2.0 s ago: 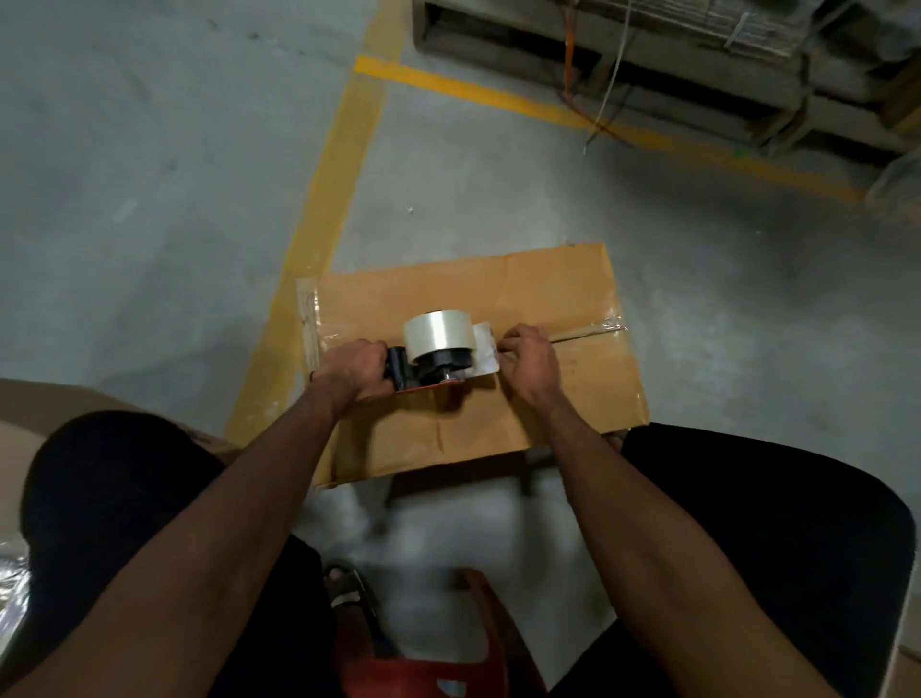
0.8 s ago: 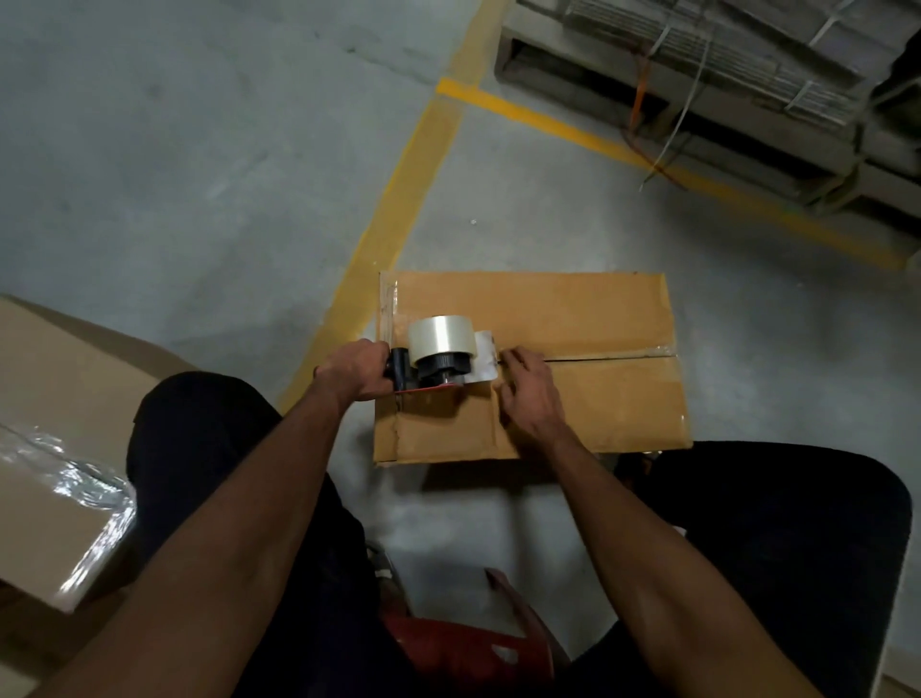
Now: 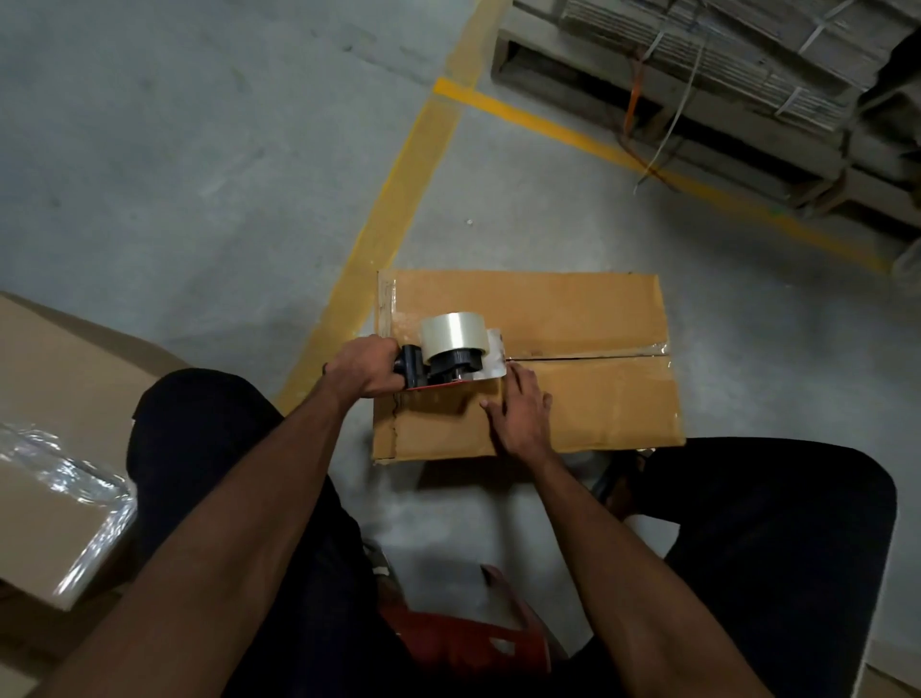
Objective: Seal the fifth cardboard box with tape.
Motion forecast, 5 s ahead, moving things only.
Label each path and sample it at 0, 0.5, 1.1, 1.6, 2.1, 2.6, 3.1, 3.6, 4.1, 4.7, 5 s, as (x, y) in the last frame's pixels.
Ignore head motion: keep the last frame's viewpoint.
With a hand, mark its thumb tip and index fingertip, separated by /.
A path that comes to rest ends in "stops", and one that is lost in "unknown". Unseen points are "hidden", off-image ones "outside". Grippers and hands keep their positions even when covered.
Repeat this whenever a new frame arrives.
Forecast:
brown cardboard box: (525, 363) (526, 366) (526, 362) (529, 354) (570, 328) (568, 329) (558, 328) (560, 327) (554, 322) (573, 325) (578, 332)
red tape dispenser with clear tape roll: (450, 354) (437, 352) (378, 352) (391, 353) (448, 363) (405, 387) (406, 388) (412, 385) (383, 369) stops
left hand: (398, 376)/(384, 367) (384, 374)/(372, 361) (326, 376)/(310, 366) (343, 387)/(326, 374) (413, 402)/(398, 396) (373, 420)/(360, 415) (396, 425)/(383, 418) (394, 419)/(382, 414) (365, 402)/(356, 396) (456, 353)/(453, 369) (456, 368)/(449, 381)
right hand: (485, 399)/(508, 368) (479, 406)/(484, 366) (421, 410)/(452, 357) (373, 428)/(421, 369) (467, 426)/(490, 362) (426, 378)/(455, 365) (372, 401)/(451, 361) (387, 402)/(445, 368) (419, 388)/(433, 378) (465, 419)/(475, 387) (444, 431)/(460, 406)

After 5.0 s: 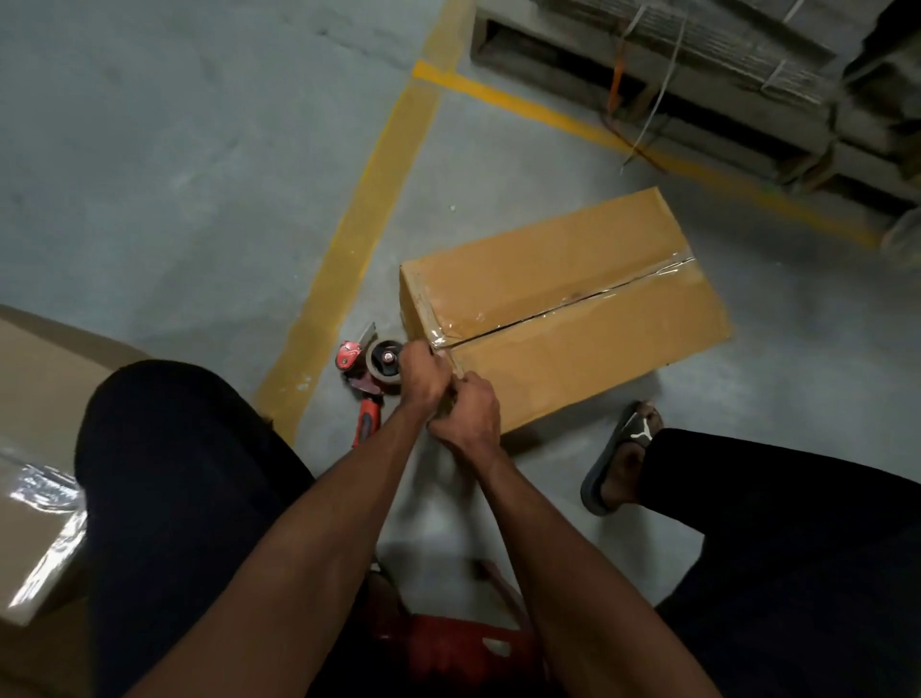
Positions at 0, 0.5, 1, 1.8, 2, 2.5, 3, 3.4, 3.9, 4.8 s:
brown cardboard box: (564, 312) (562, 321) (568, 320) (562, 325) (559, 324) (544, 322) (545, 321) (547, 320) (566, 324) (555, 320)
left hand: (439, 355)/(433, 368) (435, 327)/(437, 299) (457, 332)/(459, 332) (541, 322)/(538, 319) (584, 320)/(583, 316) (614, 316)/(608, 309) (653, 313)/(650, 305) (634, 314)/(636, 305) (487, 332)/(487, 324) (436, 368)/(423, 389)
right hand: (428, 420)/(445, 394) (451, 358)/(442, 352) (533, 328)/(519, 322) (613, 319)/(598, 318) (617, 318)/(604, 318) (683, 300)/(667, 310) (707, 301)/(690, 303) (677, 304)/(667, 298) (522, 324)/(505, 327) (444, 323)/(418, 267)

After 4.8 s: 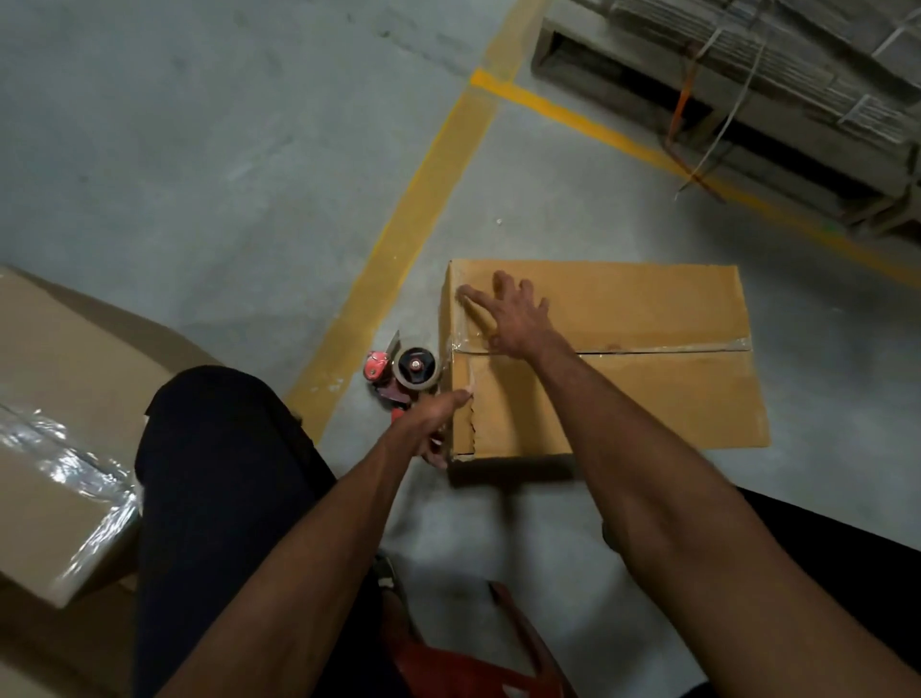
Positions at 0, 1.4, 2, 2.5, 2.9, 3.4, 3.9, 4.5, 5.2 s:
brown cardboard box: (602, 357) (544, 408) (551, 439) (551, 427) (520, 439) stops
left hand: (474, 393)/(457, 410) (411, 320)/(361, 312) (426, 333)/(408, 293) (437, 290)/(435, 257) (443, 276)/(449, 260) (492, 351)/(498, 346) (506, 350)/(509, 341) (503, 351)/(509, 338) (419, 344)/(429, 334)
right hand: (486, 346)/(466, 287) (496, 305)/(542, 245) (532, 317)/(589, 271) (547, 300)/(608, 264) (548, 322)/(616, 295) (530, 390)/(530, 373) (539, 339)/(533, 333) (544, 298)/(533, 295) (463, 392)/(462, 369)

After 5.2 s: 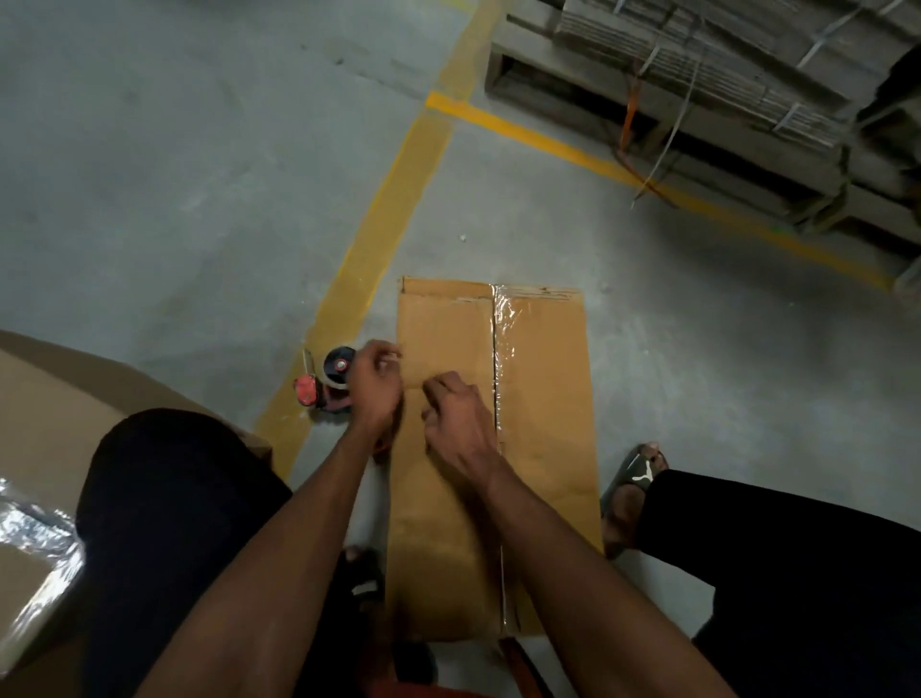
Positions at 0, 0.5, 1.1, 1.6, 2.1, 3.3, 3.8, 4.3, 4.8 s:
red tape dispenser with clear tape roll: (328, 383) (334, 385) (335, 382) (357, 330) (490, 410) (508, 270) (500, 269) (503, 269) (497, 279)
left hand: (385, 365)/(395, 354) (366, 410)/(364, 417) (348, 393)/(341, 399) (397, 396)/(376, 406) (534, 529)/(503, 525) (468, 316)/(465, 310) (460, 294)/(443, 289) (460, 293)/(448, 281) (452, 295)/(443, 274)
right hand: (431, 411)/(428, 388) (384, 441)/(395, 373) (382, 439)/(397, 372) (430, 403)/(419, 412) (553, 416)/(539, 424) (597, 289)/(594, 289) (596, 282)/(599, 287) (594, 288)/(598, 289) (598, 313)/(604, 308)

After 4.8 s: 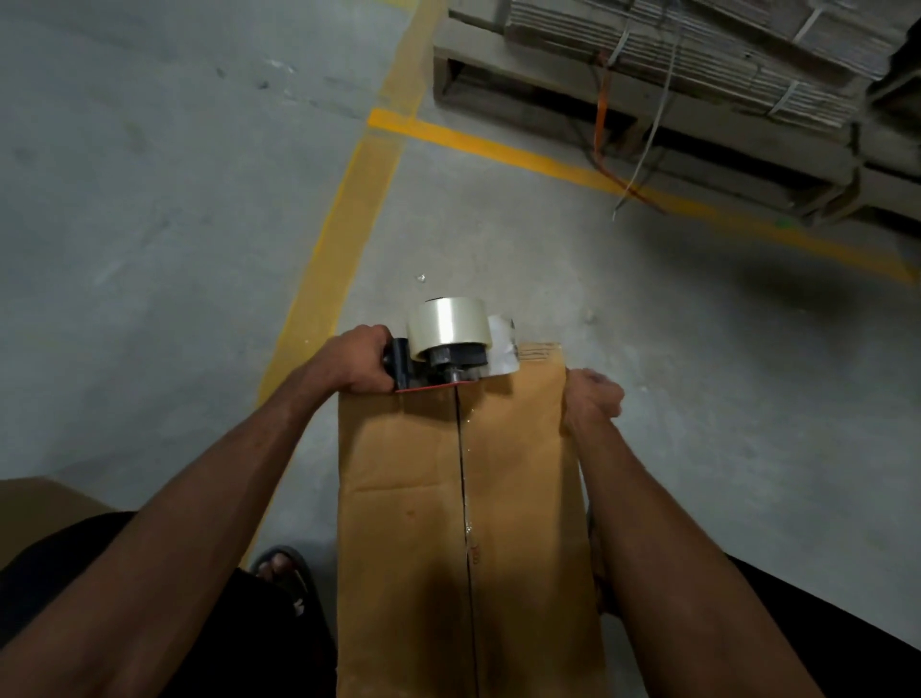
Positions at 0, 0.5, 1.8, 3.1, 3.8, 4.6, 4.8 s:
red tape dispenser with clear tape roll: (450, 348) (453, 343) (312, 354) (297, 365) (285, 397) (285, 413) (285, 413)
left hand: (394, 379)/(383, 351) (385, 374)/(371, 365) (227, 379)/(217, 365) (230, 393)/(217, 380) (283, 444)/(267, 441) (338, 366)/(348, 363) (344, 355)/(349, 371)
right hand: (577, 374)/(584, 365) (501, 387)/(506, 366) (376, 417)/(381, 365) (247, 382)/(323, 378) (313, 418)/(326, 379) (367, 394)/(373, 349) (370, 386)/(379, 341)

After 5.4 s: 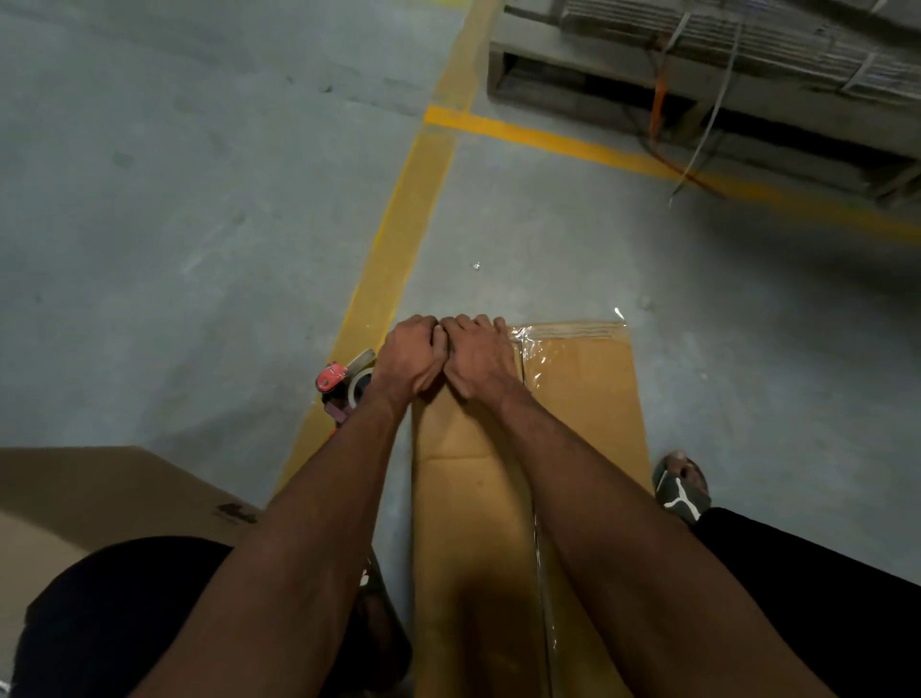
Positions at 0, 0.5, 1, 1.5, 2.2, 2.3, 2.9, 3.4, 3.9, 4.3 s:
brown cardboard box: (532, 504) (532, 506) (531, 495) (531, 496) (532, 509) (531, 506) (528, 520) (525, 513) (571, 462) (594, 446)
left hand: (437, 325)/(432, 341) (441, 319)/(432, 326) (450, 313)/(439, 343) (448, 311)/(441, 343) (448, 316)/(431, 345) (443, 313)/(434, 341) (463, 501)/(431, 445) (472, 662)/(431, 570) (482, 621)/(435, 547) (467, 570)/(418, 491)
right hand: (450, 344)/(447, 330) (573, 298)/(594, 327) (591, 301)/(590, 330) (595, 298)/(586, 327) (575, 316)/(582, 330) (587, 315)/(590, 328) (598, 517)/(633, 472) (607, 685)/(645, 602) (627, 660)/(669, 593) (573, 644)/(641, 586)

